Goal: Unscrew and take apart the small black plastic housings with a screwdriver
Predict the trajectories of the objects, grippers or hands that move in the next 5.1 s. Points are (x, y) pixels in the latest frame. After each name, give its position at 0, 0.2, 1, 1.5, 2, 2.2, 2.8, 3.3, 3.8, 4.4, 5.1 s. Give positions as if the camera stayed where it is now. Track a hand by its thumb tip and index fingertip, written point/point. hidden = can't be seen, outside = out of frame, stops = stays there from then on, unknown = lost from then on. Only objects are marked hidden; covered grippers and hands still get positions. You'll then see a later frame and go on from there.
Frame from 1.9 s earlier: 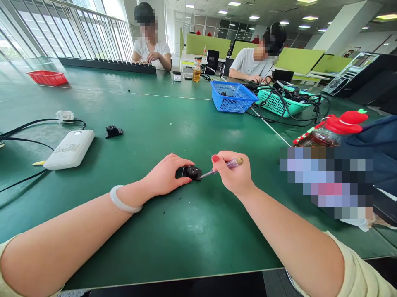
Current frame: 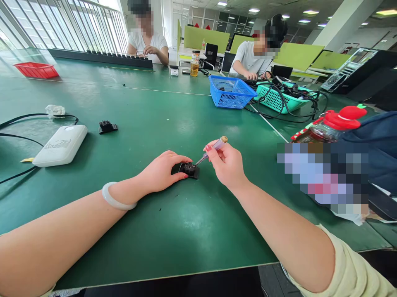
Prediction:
clear-handled screwdriver: (211, 152) (219, 151) (213, 155) (216, 154) (215, 153) (216, 153) (216, 155) (217, 156) (215, 151) stops
right hand: (207, 146)/(206, 153) (215, 145)/(211, 154) (209, 149)/(207, 160) (207, 143)/(213, 158) (209, 142)/(214, 148) (211, 141)/(222, 146) (223, 142)/(218, 154) (222, 145)/(219, 157) (225, 135)/(222, 137) (228, 134)/(226, 135) (219, 141)/(220, 141)

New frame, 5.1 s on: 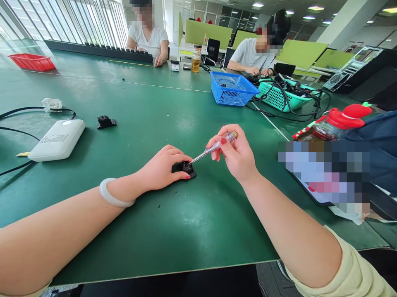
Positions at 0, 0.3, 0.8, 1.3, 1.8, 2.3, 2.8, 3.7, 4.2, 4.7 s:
right hand: (220, 137)/(220, 137) (216, 139)/(220, 141) (225, 137)/(225, 138) (227, 133)/(225, 137) (223, 128)/(224, 138) (227, 124)/(228, 137) (228, 127)/(228, 137) (217, 141)/(220, 147) (226, 130)/(227, 138) (221, 128)/(224, 140)

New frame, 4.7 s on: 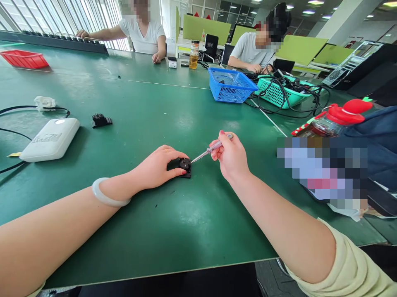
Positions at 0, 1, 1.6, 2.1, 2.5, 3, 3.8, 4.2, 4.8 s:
left hand: (186, 171)/(189, 161) (186, 171)/(189, 160) (186, 170)/(189, 160) (186, 171)/(190, 161) (186, 171)/(190, 161) (186, 170)/(189, 156) (183, 165)/(183, 156) stops
right hand: (218, 125)/(222, 138) (225, 126)/(224, 136) (227, 126)/(227, 137) (225, 126)/(226, 137) (220, 126)/(221, 137) (214, 129)/(218, 139) (214, 145)/(215, 138) (209, 137)/(213, 139) (211, 146)/(213, 139)

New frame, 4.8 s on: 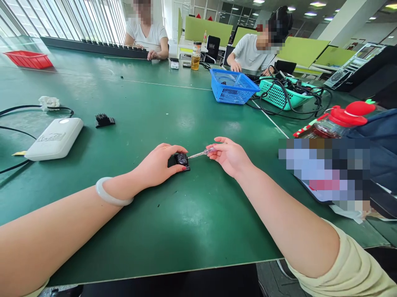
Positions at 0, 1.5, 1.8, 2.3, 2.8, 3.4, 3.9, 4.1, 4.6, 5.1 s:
clear-handled screwdriver: (207, 152) (205, 151) (205, 149) (212, 142) (210, 152) (205, 148) (212, 147) (205, 152) (209, 154) (196, 161)
left hand: (186, 167)/(187, 154) (186, 165)/(187, 154) (186, 166)/(186, 149) (187, 166)/(185, 143) (182, 168)/(189, 148) (180, 171)/(192, 150) (184, 172)/(191, 150) (184, 173)/(191, 150) (186, 174)/(192, 150) (187, 175)/(191, 154)
right hand: (213, 147)/(216, 139) (208, 139)/(214, 138) (207, 138)/(214, 139) (215, 134)/(222, 133) (205, 151)/(211, 135) (207, 146)/(203, 132) (216, 147)/(214, 130) (208, 151)/(204, 136) (205, 152)/(210, 137) (200, 160)/(186, 147)

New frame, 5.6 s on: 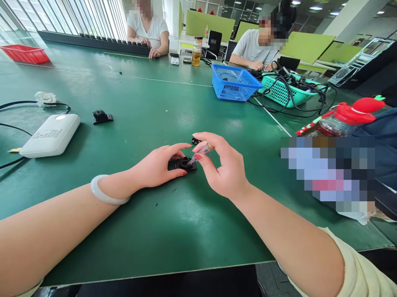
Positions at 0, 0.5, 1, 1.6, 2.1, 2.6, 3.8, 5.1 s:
clear-handled screwdriver: (201, 153) (217, 136) (215, 137) (227, 144) (221, 142) (214, 147) (212, 149) (212, 150)
small black plastic housing: (184, 164) (185, 164) (185, 164) (188, 165) (184, 161) (105, 124) (80, 131) (81, 131)
small round black insert: (195, 141) (195, 141) (198, 146) (203, 162) hidden hidden hidden hidden
flat black plastic plate: hidden (176, 146) (168, 158) hidden hidden hidden (75, 147) (75, 147)
left hand: (186, 172)/(190, 148) (172, 150)/(180, 138) (176, 163)/(171, 157) (194, 176)/(198, 153) (187, 163)/(190, 160) (111, 127)/(113, 123) (76, 122)/(80, 119) (89, 123)/(76, 127)
right hand: (200, 153)/(192, 139) (222, 134)/(223, 126) (219, 132)/(218, 128) (227, 131)/(227, 128) (227, 131)/(228, 126) (222, 133)/(220, 128) (217, 136)/(217, 129) (216, 136)/(216, 129)

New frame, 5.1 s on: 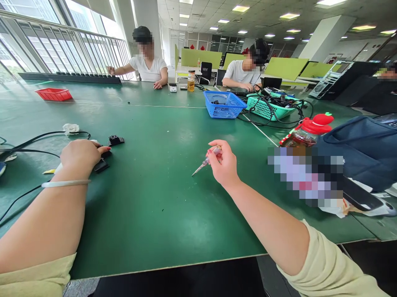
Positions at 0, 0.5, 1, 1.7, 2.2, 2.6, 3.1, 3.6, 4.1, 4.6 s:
clear-handled screwdriver: (207, 162) (206, 162) (206, 162) (206, 162) (206, 162) (206, 162) (206, 162) (201, 164) (202, 169) (201, 176)
small black plastic housing: (107, 153) (108, 152) (108, 152) (109, 149) (119, 150) (127, 152) (185, 170) stops
right hand: (208, 151)/(208, 146) (209, 151)/(208, 147) (208, 151)/(207, 147) (208, 151)/(208, 147) (208, 151)/(208, 147) (208, 152)/(208, 146) (209, 157)/(207, 152) (201, 163)/(198, 157) (196, 167)/(196, 170) (191, 175)/(199, 184)

